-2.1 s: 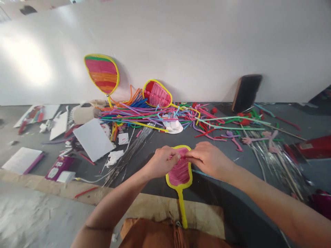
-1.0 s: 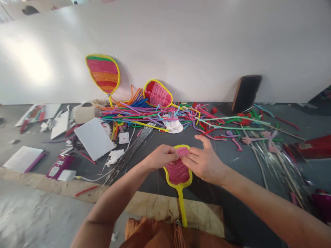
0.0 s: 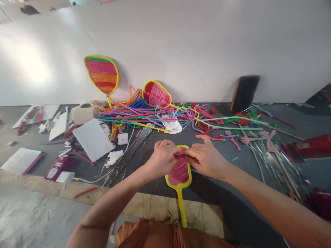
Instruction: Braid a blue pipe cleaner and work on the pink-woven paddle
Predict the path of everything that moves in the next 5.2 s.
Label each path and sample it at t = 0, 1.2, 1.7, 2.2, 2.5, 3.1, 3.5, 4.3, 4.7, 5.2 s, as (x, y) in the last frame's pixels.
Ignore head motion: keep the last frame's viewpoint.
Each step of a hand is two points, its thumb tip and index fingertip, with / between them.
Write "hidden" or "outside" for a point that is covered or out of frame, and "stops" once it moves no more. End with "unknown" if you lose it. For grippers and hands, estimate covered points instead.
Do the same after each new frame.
pink woven paddle with yellow frame: (178, 172) (178, 172) (179, 173) (177, 172) (176, 175) (178, 180) (179, 195) (178, 171) stops
thin silver wire: hidden hidden hidden (178, 149) (178, 153) (179, 157) (184, 183) (174, 145) stops
left hand: (175, 158)/(179, 158) (177, 152)/(179, 159) (175, 156)/(184, 154) (183, 155)/(180, 159) (184, 159)/(179, 163) (179, 162)/(179, 163) (185, 191)/(184, 189) (162, 149)/(166, 147) (159, 148)/(163, 149) (159, 154)/(163, 149)
right hand: (185, 156)/(183, 157) (187, 156)/(187, 160) (186, 156)/(187, 160) (188, 152)/(187, 157) (188, 155)/(188, 160) (186, 163)/(186, 165) (191, 182)/(191, 181) (186, 144)/(183, 144) (185, 144)/(181, 145) (192, 152)/(186, 147)

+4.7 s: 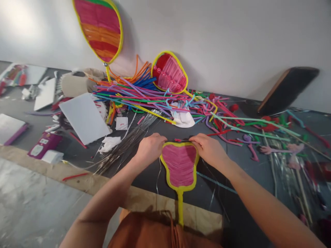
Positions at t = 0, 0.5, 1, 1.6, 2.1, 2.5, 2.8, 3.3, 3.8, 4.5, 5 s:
pink woven paddle with yellow frame: (180, 169) (181, 168) (181, 169) (181, 170) (181, 170) (181, 171) (182, 171) (183, 176) (183, 177) (184, 180) (183, 180)
thin silver wire: (179, 141) (181, 141) (183, 141) (182, 142) (182, 142) (181, 145) (183, 146) (187, 152) (189, 155) (191, 158) (189, 158)
left hand: (162, 141)/(167, 142) (162, 148)/(167, 143) (163, 150)/(165, 143) (164, 157)/(165, 150) (164, 170)/(169, 162) (169, 173)/(169, 163) (178, 183)/(171, 168) (159, 184)/(173, 180) (165, 197)/(169, 196) (171, 197)/(175, 195) (167, 195)/(172, 195)
right hand: (194, 142)/(188, 142) (201, 152)/(194, 145) (204, 159)/(198, 152) (202, 167)/(199, 158) (203, 174)/(198, 164) (200, 178)/(196, 167) (202, 177)/(196, 170) (210, 192)/(197, 187) (203, 198)/(195, 195) (195, 206)/(187, 201) (197, 205)/(187, 200)

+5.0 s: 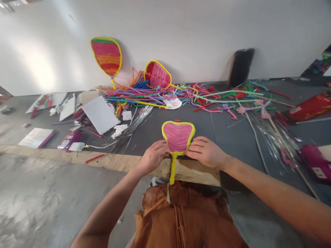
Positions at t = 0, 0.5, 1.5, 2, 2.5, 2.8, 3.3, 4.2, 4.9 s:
pink woven paddle with yellow frame: (177, 140) (177, 139) (178, 138) (177, 140) (176, 139) (176, 138) (176, 139) (178, 136) (175, 130)
braided blue pipe cleaner: (209, 153) (209, 153) (209, 153) (209, 153) (209, 153) (209, 153) (209, 153) (205, 148) (219, 130)
thin silver wire: (178, 121) (179, 121) (183, 113) (172, 109) (168, 105) (167, 104) (165, 105) (182, 111) (182, 111)
left hand: (167, 153)/(171, 153) (170, 153)/(173, 154) (175, 156)/(180, 153) (173, 156)/(179, 153) (172, 155)/(178, 152) (172, 154)/(178, 152) (172, 154)/(177, 152) (173, 152)/(178, 151) (168, 144)/(172, 143)
right hand: (191, 154)/(184, 155) (190, 155)/(186, 157) (191, 138)/(184, 137) (177, 125)/(175, 123) (178, 125)/(176, 125) (178, 125)/(178, 123) (177, 125)/(178, 125) (209, 150)/(209, 153) (247, 136)/(242, 138)

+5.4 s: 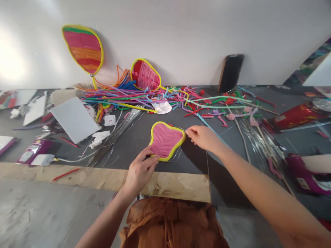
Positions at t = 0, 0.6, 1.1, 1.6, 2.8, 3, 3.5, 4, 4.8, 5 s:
thin silver wire: (170, 124) (167, 118) (168, 116) (168, 117) (169, 119) (168, 119) (167, 120) (165, 121) (158, 124) (159, 121)
left hand: (155, 160)/(160, 158) (154, 160)/(161, 158) (153, 161)/(160, 158) (155, 163)/(161, 159) (147, 130)/(147, 128) (145, 131)/(145, 133) (141, 138)/(143, 137) (145, 143)/(149, 139) (151, 148)/(154, 146) (155, 153)/(157, 143)
right hand: (189, 132)/(188, 135) (185, 132)/(185, 136) (187, 136)/(182, 137) (179, 147)/(176, 150) (177, 149)/(173, 151) (177, 149)/(173, 151) (178, 148)/(174, 151) (178, 149)/(173, 151) (182, 145)/(176, 149) (186, 142)/(179, 148)

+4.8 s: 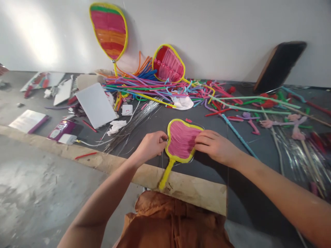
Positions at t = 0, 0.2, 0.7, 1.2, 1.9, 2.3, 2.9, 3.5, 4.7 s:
thin silver wire: (186, 122) (187, 122) (185, 119) (187, 119) (181, 121) (185, 123) (185, 123) (192, 117) (187, 120)
left hand: (167, 144)/(168, 142) (170, 150)/(172, 139) (168, 130)/(167, 127) (163, 139)/(166, 137) (175, 119)/(178, 122) (174, 122)/(184, 122) (182, 119)/(180, 125) (190, 118)/(184, 123) (178, 119)/(192, 123)
right hand: (201, 146)/(193, 149) (206, 144)/(197, 149) (205, 135)/(199, 136) (193, 116)/(190, 119) (192, 121)/(186, 123) (194, 126)/(189, 124) (192, 126)/(189, 124) (203, 121)/(196, 117) (212, 138)/(205, 134)

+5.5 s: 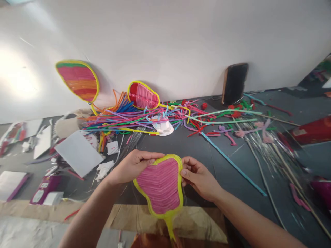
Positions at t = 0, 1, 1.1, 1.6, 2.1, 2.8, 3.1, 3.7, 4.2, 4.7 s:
pink woven paddle with yellow frame: (161, 189) (165, 192) (164, 191) (169, 189) (162, 187) (161, 182) (163, 185) (163, 188) stops
thin silver wire: (159, 158) (161, 160) (160, 160) (169, 156) (163, 153) (159, 148) (160, 152) (161, 155) stops
left hand: (156, 160)/(164, 157) (157, 161)/(169, 158) (157, 161)/(168, 162) (164, 167)/(170, 159) (151, 162)/(162, 151) (155, 155)/(161, 149) (156, 158)/(162, 152) (162, 155)/(163, 161) (169, 156)/(172, 158) (171, 155)/(172, 160)
right hand: (181, 171)/(180, 167) (179, 162)/(177, 164) (178, 162)/(177, 164) (180, 160)/(178, 162) (178, 175)/(175, 175) (175, 180)/(178, 178) (175, 182)/(174, 186) (174, 181)/(175, 189) stops

